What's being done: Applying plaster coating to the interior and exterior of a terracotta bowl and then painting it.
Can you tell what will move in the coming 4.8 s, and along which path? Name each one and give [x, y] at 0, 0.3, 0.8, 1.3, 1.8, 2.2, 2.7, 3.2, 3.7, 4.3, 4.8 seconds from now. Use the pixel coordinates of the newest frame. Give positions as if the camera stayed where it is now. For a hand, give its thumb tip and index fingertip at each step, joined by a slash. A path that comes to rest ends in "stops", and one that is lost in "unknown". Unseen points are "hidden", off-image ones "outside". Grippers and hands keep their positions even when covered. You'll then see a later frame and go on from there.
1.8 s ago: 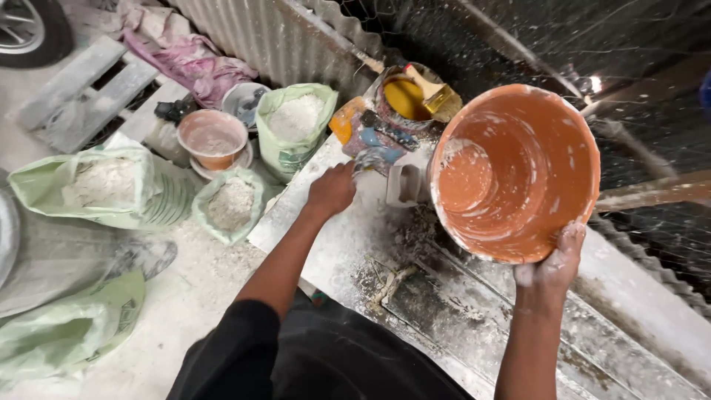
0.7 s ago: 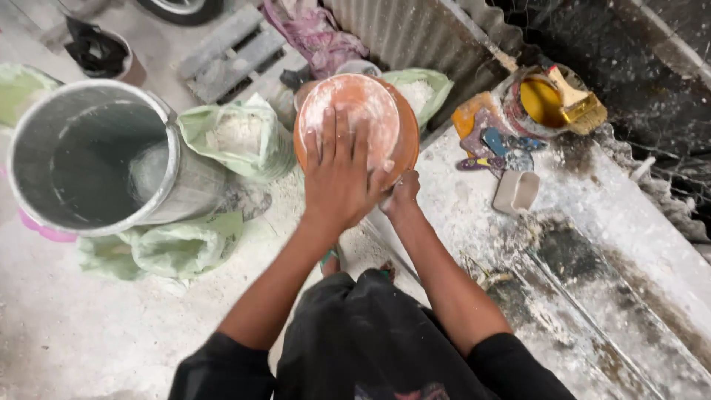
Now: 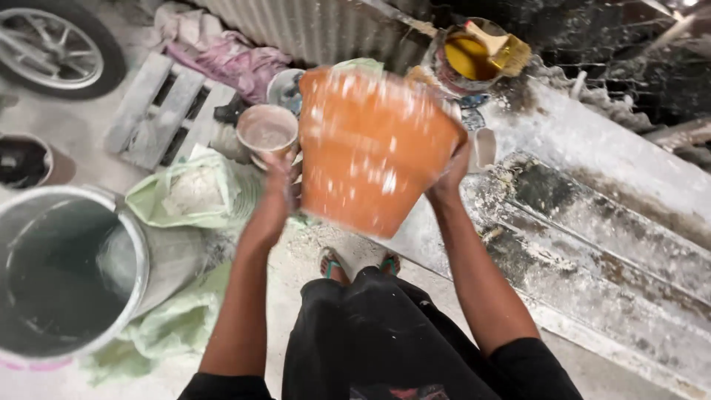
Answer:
large terracotta-colored pot: [375, 150] [420, 167] [435, 191] [434, 189] [417, 199] [427, 208] [428, 198] [414, 208] [414, 168] [372, 174] [380, 176]
wide wooden-handled paintbrush: [497, 47] [497, 47] [497, 47] [497, 47] [497, 47] [484, 47] [495, 48] [499, 32] [360, 79] [361, 179] [363, 190]
left hand: [276, 159]/[296, 146] [342, 157]/[356, 147] [354, 172]/[352, 175] [325, 174]/[313, 173] [417, 54]/[408, 32] [482, 39]/[467, 43] [480, 63]/[487, 47] [489, 47]/[499, 34] [339, 72]/[339, 52] [383, 185]/[382, 173] [368, 200]/[371, 188]
right hand: [459, 134]/[447, 121] [474, 187]/[473, 158] [482, 215]/[496, 183] [491, 197]/[496, 171] [472, 191]/[470, 170] [460, 191]/[458, 176] [464, 187]/[461, 171] [461, 190]/[453, 176] [464, 193]/[465, 163] [413, 223]/[423, 176] [417, 231]/[433, 190]

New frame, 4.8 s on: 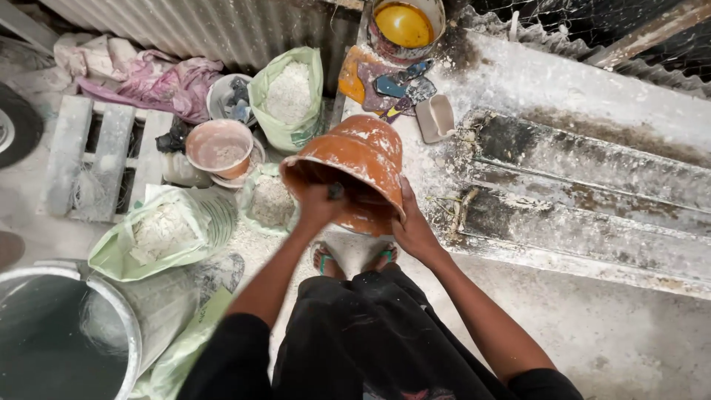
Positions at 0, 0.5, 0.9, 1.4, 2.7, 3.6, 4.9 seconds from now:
large terracotta-colored pot: [348, 173] [367, 179] [366, 176] [371, 177] [389, 171] [363, 171] [381, 188]
wide wooden-handled paintbrush: [334, 191] [354, 195] [354, 197] [335, 205] [382, 206] [366, 219] [387, 199]
left hand: [343, 199]/[342, 186] [354, 199]/[351, 193] [354, 182]/[349, 173] [347, 206]/[341, 196] [398, 203]/[390, 192] [361, 208]/[356, 204] [422, 192]/[412, 180]
right hand: [398, 220]/[404, 175] [413, 217]/[421, 159] [414, 223]/[423, 175] [413, 225]/[427, 181] [429, 217]/[443, 175] [409, 217]/[421, 174] [430, 202]/[438, 163]

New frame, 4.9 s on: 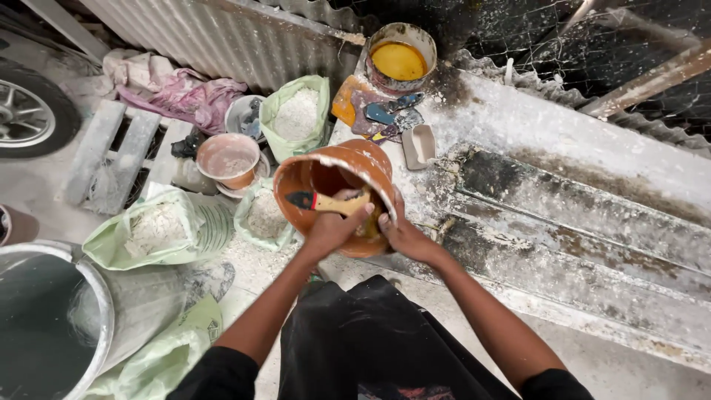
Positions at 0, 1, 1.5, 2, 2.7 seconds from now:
wide wooden-handled paintbrush: [336, 207] [351, 194] [344, 194] [342, 197] [352, 199]
left hand: [371, 205]/[367, 193] [341, 188]/[342, 186] [335, 188]/[334, 180] [344, 199]/[337, 188] [369, 212]/[356, 213]
right hand: [379, 216]/[398, 182] [365, 178]/[347, 154] [352, 170]/[340, 144] [340, 144]/[329, 133] [347, 142]/[334, 136]

